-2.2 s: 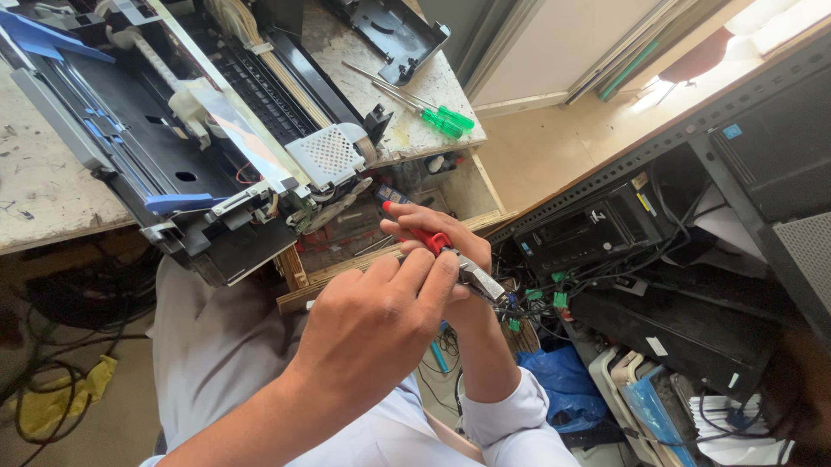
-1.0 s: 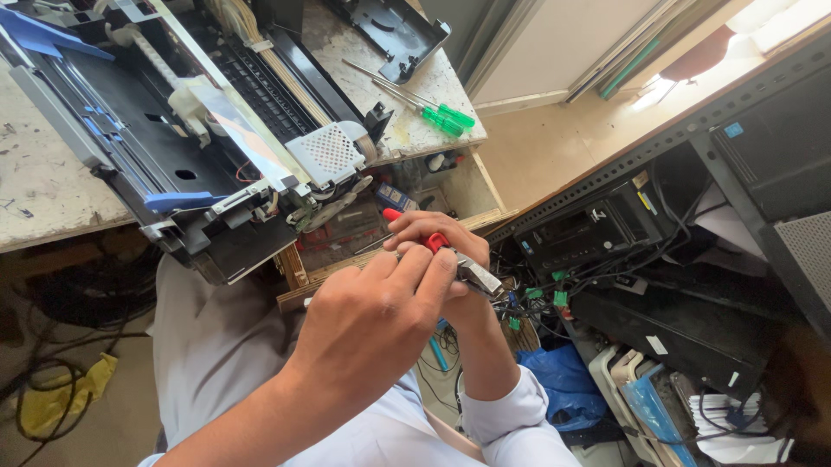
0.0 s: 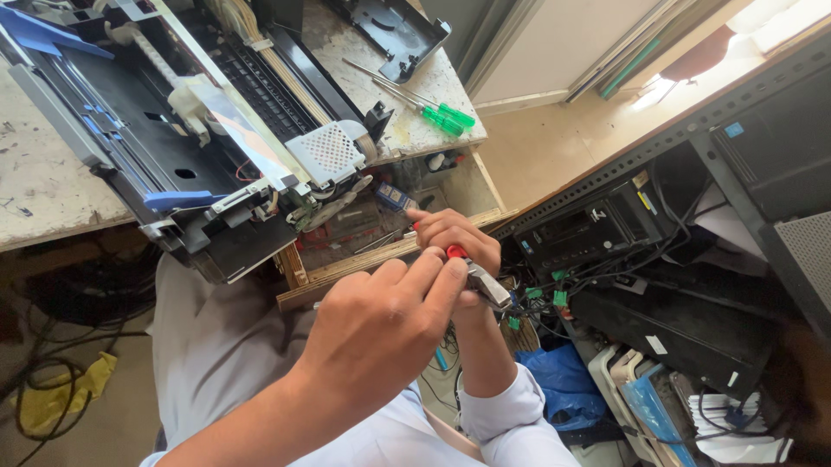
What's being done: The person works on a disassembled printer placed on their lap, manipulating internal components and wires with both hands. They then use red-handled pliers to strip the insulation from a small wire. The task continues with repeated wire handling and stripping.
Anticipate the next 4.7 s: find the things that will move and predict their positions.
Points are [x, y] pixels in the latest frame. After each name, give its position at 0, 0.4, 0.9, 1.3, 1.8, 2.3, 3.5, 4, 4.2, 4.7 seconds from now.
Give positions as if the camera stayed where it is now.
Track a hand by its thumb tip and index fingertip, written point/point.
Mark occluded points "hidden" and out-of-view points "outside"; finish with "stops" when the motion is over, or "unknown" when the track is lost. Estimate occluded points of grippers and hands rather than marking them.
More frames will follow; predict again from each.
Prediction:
red-handled pliers: [460, 257] [460, 260] [475, 260] [491, 257] [481, 254] [469, 259] [446, 233] stops
thin metal tweezers: [366, 295] [410, 289] [465, 282] [463, 275] [471, 284] [474, 286] [463, 287] [465, 291] stops
left hand: [443, 302]/[449, 258] [463, 298]/[439, 287] [472, 295]/[443, 296] [460, 290]/[443, 279] [429, 321]/[457, 283] [439, 299]/[455, 274] [439, 303]/[444, 265] [455, 305]/[444, 270] stops
right hand: [453, 282]/[433, 256] [447, 275]/[433, 261] [454, 256]/[450, 251] [467, 254]/[460, 252] [465, 248]/[452, 260] [438, 260]/[441, 256] [415, 226]/[417, 221] [414, 239]/[417, 215] stops

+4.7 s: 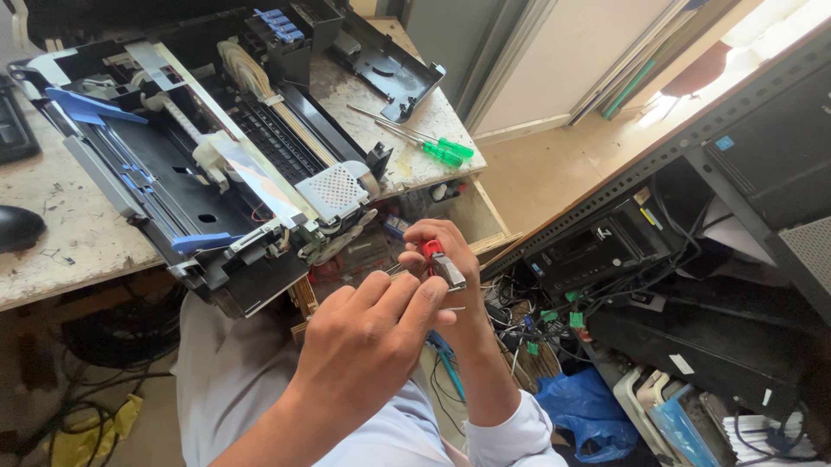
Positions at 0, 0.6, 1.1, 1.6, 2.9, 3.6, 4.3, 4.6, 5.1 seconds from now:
red-handled pliers: [435, 253] [444, 258] [455, 263] [443, 256] [445, 265] [443, 268] [442, 246] [440, 241] [431, 240]
left hand: [442, 314]/[433, 284] [440, 304]/[431, 281] [440, 306]/[434, 290] [441, 308]/[436, 285] [440, 305]/[435, 284] [439, 308]/[436, 286] [427, 316]/[434, 300] [418, 321]/[429, 304] [427, 314]/[427, 295]
right hand: [409, 255]/[411, 237] [418, 250]/[432, 257] [427, 250]/[442, 259] [415, 253]/[423, 257] [417, 262]/[432, 263] [428, 291]/[429, 268] [464, 216]/[446, 233] [458, 210]/[443, 228] [429, 218]/[435, 216]

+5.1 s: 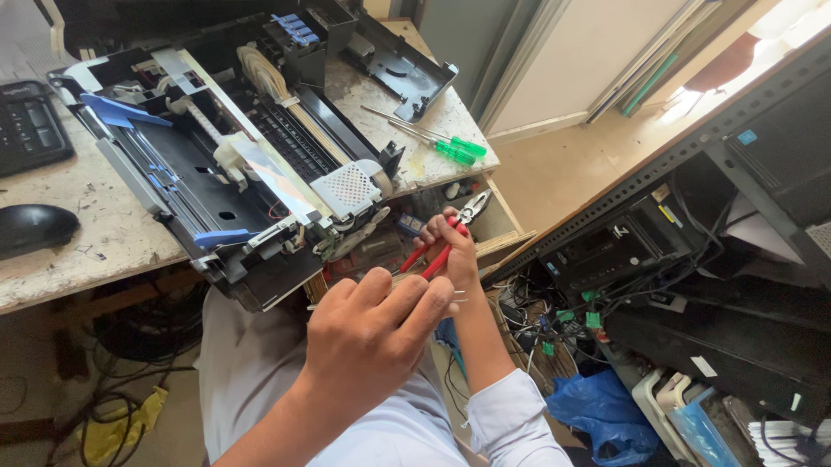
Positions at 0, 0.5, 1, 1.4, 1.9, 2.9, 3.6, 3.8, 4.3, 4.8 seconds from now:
red-handled pliers: [444, 237] [445, 235] [440, 266] [451, 280] [447, 274] [434, 261] stops
thin metal tweezers: [457, 297] [462, 308] [447, 306] [389, 314] [386, 314] [375, 314] [379, 312] stops
left hand: [438, 306]/[438, 287] [435, 308]/[446, 293] [426, 306]/[434, 292] [439, 312]/[446, 303] [443, 315]/[444, 278] [421, 308]/[429, 269] [442, 306]/[432, 265] [441, 305]/[432, 266] [431, 307]/[432, 266] [444, 307]/[433, 266]
right hand: [442, 216]/[448, 214] [436, 214]/[443, 212] [408, 260]/[431, 248] [428, 270]/[447, 259] [443, 288]/[446, 262] [395, 257]/[415, 244] [398, 258]/[404, 247] [407, 255]/[407, 242] [434, 253]/[419, 219] [422, 254]/[411, 237]

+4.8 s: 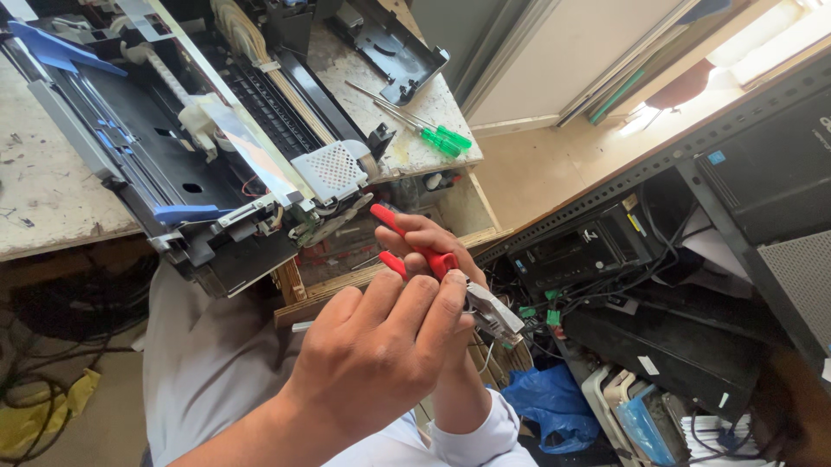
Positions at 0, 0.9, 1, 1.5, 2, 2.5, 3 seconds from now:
thin metal tweezers: [384, 319] [387, 319] [387, 319] [385, 318] [383, 310] [452, 277] [431, 275]
left hand: [459, 321]/[450, 274] [460, 316]/[453, 274] [459, 316]/[453, 275] [456, 317]/[450, 273] [449, 310]/[443, 267] [444, 279]/[438, 236] [456, 315]/[458, 304]
right hand: [425, 255]/[415, 235] [408, 253]/[408, 243] [406, 254]/[406, 245] [402, 255]/[408, 247] [424, 252]/[425, 256] [422, 258]/[403, 259] [425, 263]/[418, 266]

